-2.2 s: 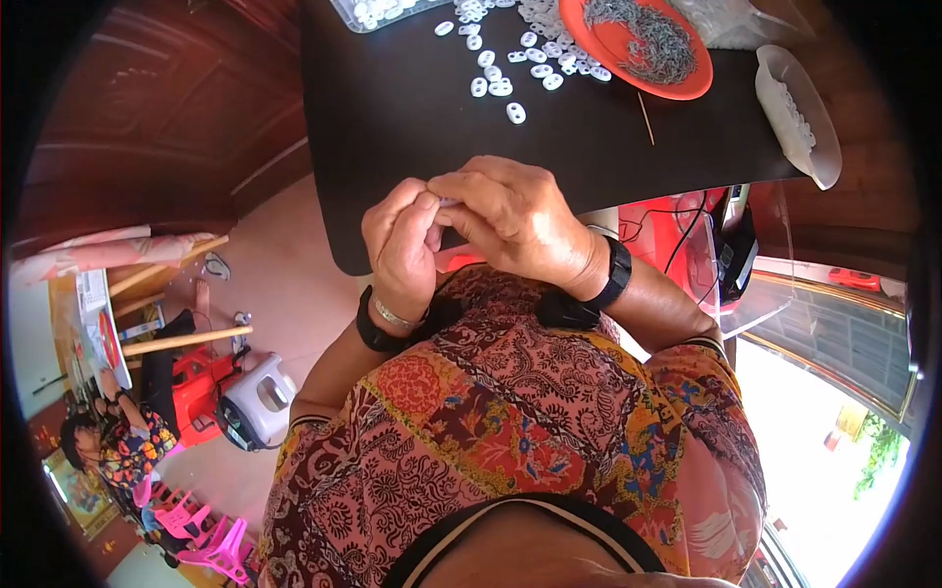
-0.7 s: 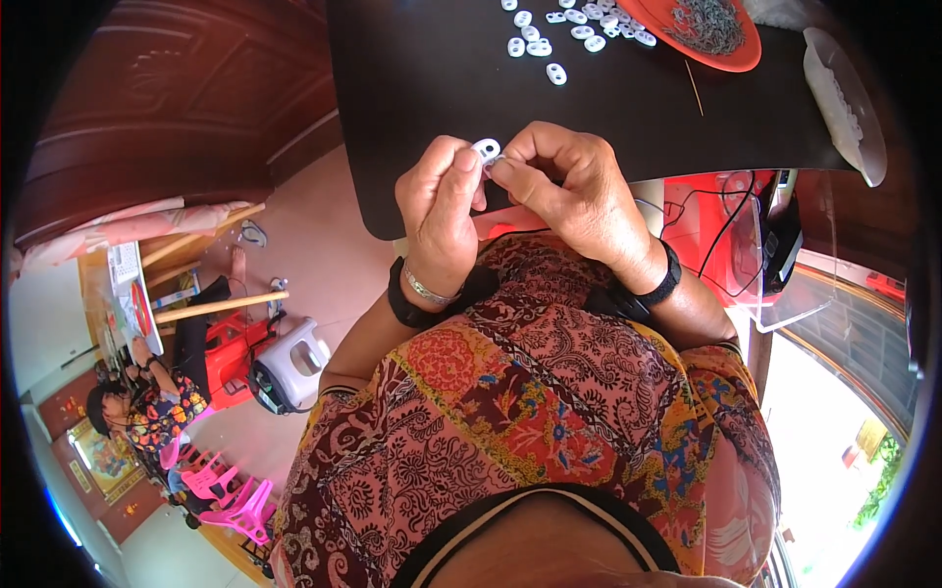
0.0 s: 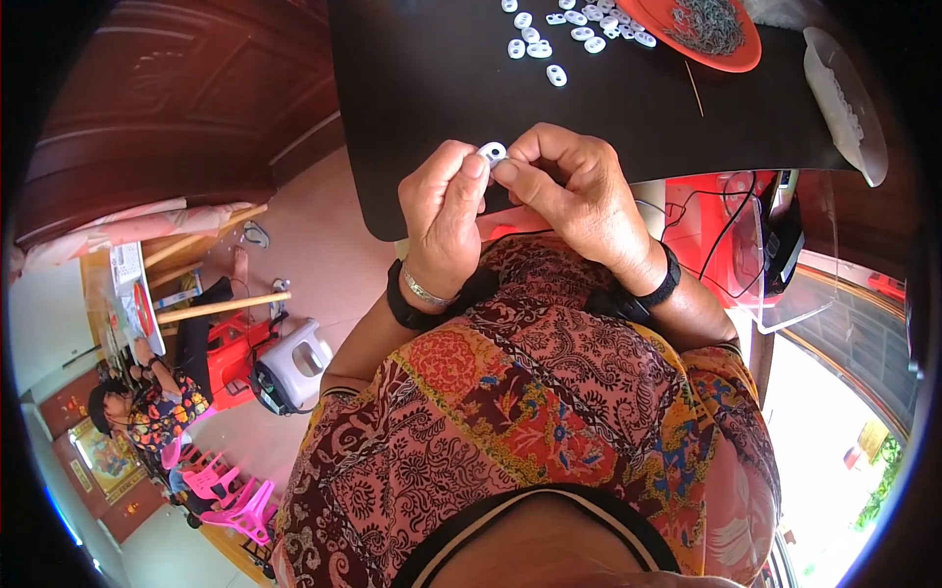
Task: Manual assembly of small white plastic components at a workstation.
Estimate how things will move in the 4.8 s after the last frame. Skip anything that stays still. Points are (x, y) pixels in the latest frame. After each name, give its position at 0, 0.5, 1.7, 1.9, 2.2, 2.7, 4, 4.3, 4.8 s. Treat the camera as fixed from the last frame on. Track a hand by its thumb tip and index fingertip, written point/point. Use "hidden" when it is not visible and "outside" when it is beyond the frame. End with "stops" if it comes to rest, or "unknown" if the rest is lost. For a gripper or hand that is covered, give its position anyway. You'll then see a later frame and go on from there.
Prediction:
white oval cord-lock shell: (492, 153) (494, 162) (510, 177) (512, 175) (510, 174) (509, 172) (512, 181) (510, 178) (513, 173)
white two-ring cord-lock insert: (494, 171) (498, 174) (508, 185) (510, 184) (509, 183) (510, 182) hidden (509, 187) hidden
left hand: (476, 156)/(487, 176) (478, 160)/(481, 189) (486, 162)/(495, 197) (492, 161)/(498, 198) (491, 161)/(492, 195) (490, 158)/(490, 192) (490, 170)/(490, 202) (484, 163)/(494, 198) (494, 166)/(496, 194)
right hand: (503, 175)/(511, 182) (503, 188)/(504, 171) (508, 202)/(505, 167) (511, 203)/(505, 165) (510, 203)/(505, 163) (510, 203)/(507, 161) (504, 197)/(509, 171) (504, 203)/(507, 167) (511, 200)/(510, 169)

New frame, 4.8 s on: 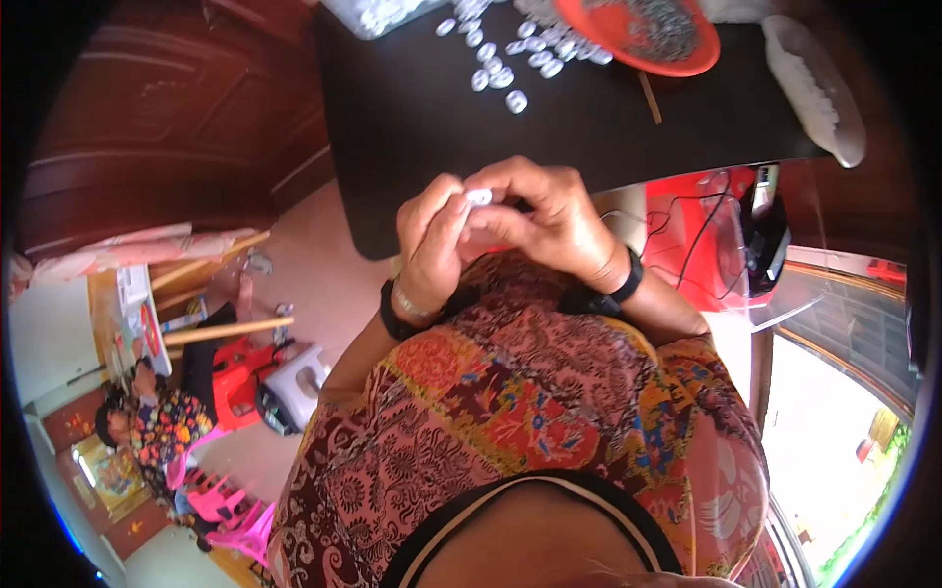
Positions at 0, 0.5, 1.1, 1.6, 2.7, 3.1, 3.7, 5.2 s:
white two-ring cord-lock insert: hidden hidden hidden (518, 53) (498, 200) (475, 190) (481, 196) (485, 197)
left hand: (458, 192)/(464, 217) (460, 203)/(463, 228) (473, 206)/(475, 222) (474, 208)/(477, 223) (482, 190)/(493, 209) (459, 183)/(470, 198) (465, 188)/(476, 203) (471, 193)/(480, 206)
right hand: (476, 221)/(473, 194) (637, 24)/(637, 7) outside (526, 49)/(522, 43) (518, 200)/(524, 194) (637, 7)/outside (623, 14)/(620, 7) (631, 11)/(625, 5)

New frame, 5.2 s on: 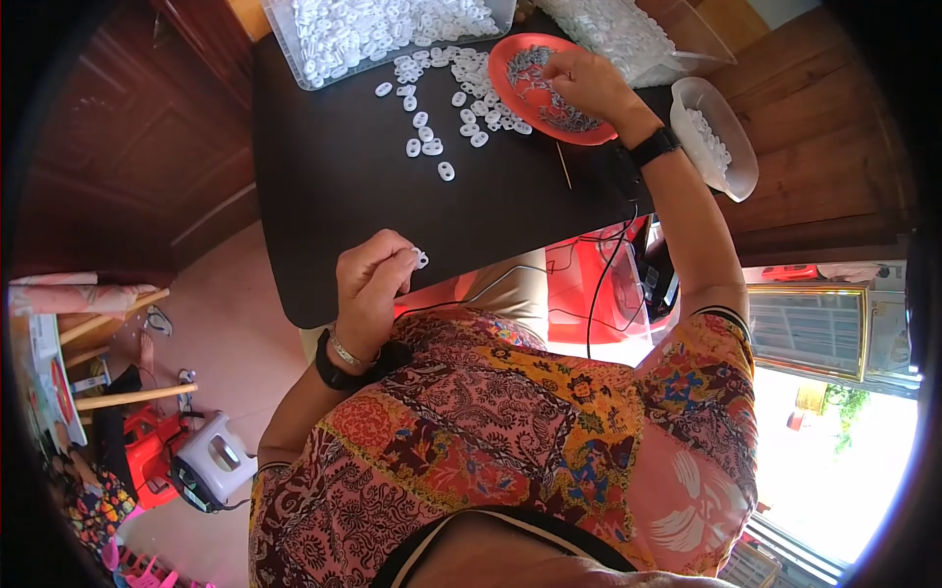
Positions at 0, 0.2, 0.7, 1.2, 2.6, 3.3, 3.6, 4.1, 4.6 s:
left hand: (405, 255)/(413, 267) (404, 254)/(412, 267) (404, 241)/(415, 255) (419, 253)/(421, 263) (421, 256)/(410, 271) (418, 253)/(420, 266) (419, 269)/(414, 279) (396, 262)/(402, 274) (396, 265)/(404, 277)
right hand: (556, 78)/(550, 72) (554, 81)/(552, 78) (445, 250)/(445, 248) (438, 257)/(438, 255) (432, 245)/(435, 254) (455, 231)/(443, 230) (435, 255)/(435, 256) (473, 166)/(477, 154) (455, 164)/(450, 158)

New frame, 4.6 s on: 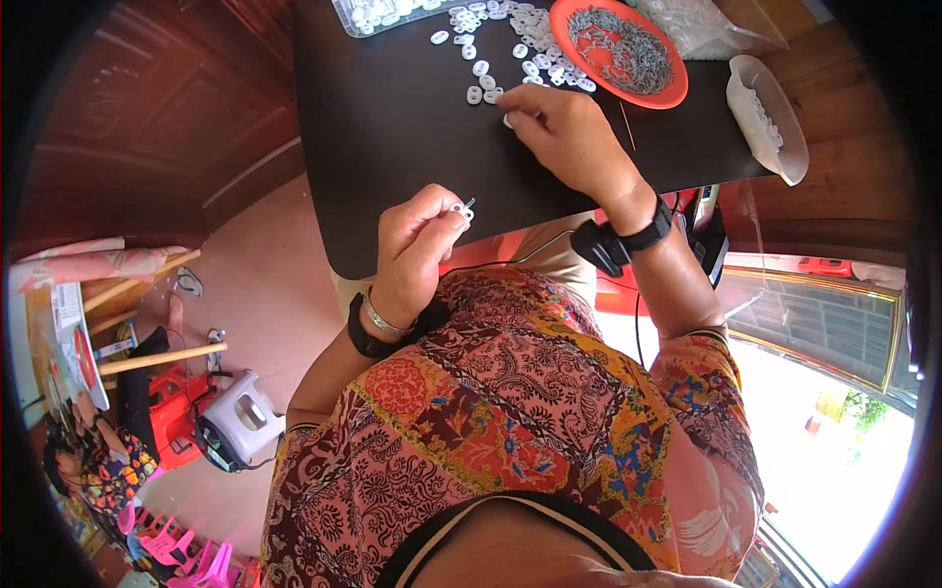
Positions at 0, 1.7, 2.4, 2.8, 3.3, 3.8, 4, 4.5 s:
white oval cord-lock shell: (509, 121) (477, 178) (473, 178) (464, 187) (473, 190) (471, 195) (473, 200) (477, 204)
left hand: (453, 215)/(461, 228) (452, 204)/(453, 221) (455, 203)/(451, 222) (455, 200)/(452, 222) (455, 190)/(472, 208) (451, 185)/(467, 211) (454, 189)/(463, 219) (456, 197)/(457, 232)
right hand: (516, 116)/(510, 110) (494, 177)/(483, 168) (487, 183)/(475, 166) (481, 196)/(468, 178) (475, 216)/(469, 189) (465, 224)/(461, 188) (467, 225)/(464, 192) (474, 223)/(473, 195)

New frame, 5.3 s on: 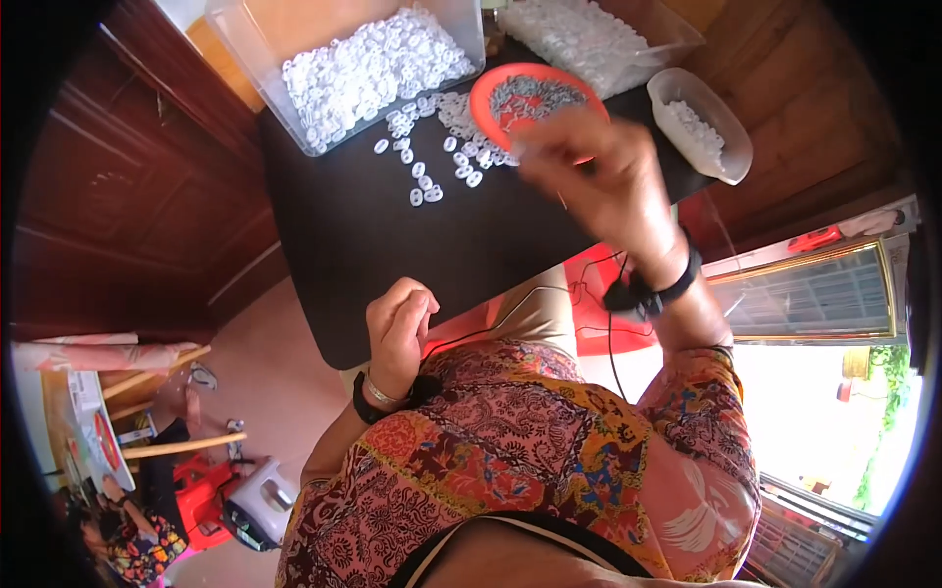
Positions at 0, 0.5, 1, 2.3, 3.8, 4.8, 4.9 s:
left hand: (418, 290)/(432, 310) (429, 296)/(437, 311) (433, 298)/(438, 313) (446, 267)/(451, 283) (448, 292)/(449, 300) (430, 278)/(439, 287) (430, 277)/(440, 286)
right hand: (535, 156)/(530, 134) (501, 97)/(501, 89) (465, 116)/(470, 114) (468, 284)/(458, 265) (517, 112)/(516, 111) (540, 112)/(541, 116) (525, 135)/(524, 142)

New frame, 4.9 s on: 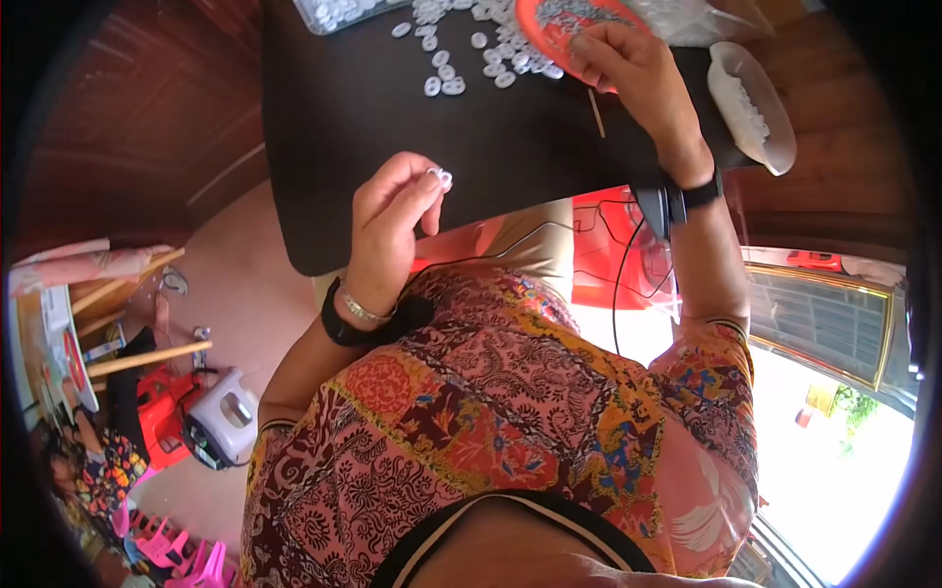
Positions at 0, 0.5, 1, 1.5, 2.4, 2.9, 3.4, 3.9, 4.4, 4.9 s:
white two-ring cord-lock insert: (440, 178) (438, 193) (441, 197) (440, 197) (433, 191) (438, 198) (408, 194) (411, 197) (406, 188) (421, 179)
small metal spring: hidden (442, 185) (442, 188) (441, 186) (439, 182) (427, 183) (414, 183) (418, 187) (414, 177) (427, 168)
white oval cord-lock shell: (433, 87) (433, 87) (433, 87) (433, 87) (433, 87) (433, 87) (433, 87) (446, 107) (460, 130) (454, 152)
left hand: (433, 177)/(443, 190) (434, 190)/(430, 207) (436, 195)/(429, 210) (432, 193)/(424, 211) (432, 191)/(428, 205) (437, 198)/(431, 205) (407, 192)/(413, 206) (404, 197)/(414, 208) (397, 186)/(409, 197) (411, 176)/(424, 186)
right hand: (575, 46)/(570, 56) (451, 168)/(447, 181) (449, 178)/(456, 188) (440, 177)/(448, 184) (453, 181)/(448, 183) (453, 187)/(457, 188) (495, 92)/(486, 83) (447, 77)/(454, 67) (477, 125)/(457, 117) (473, 143)/(450, 137)

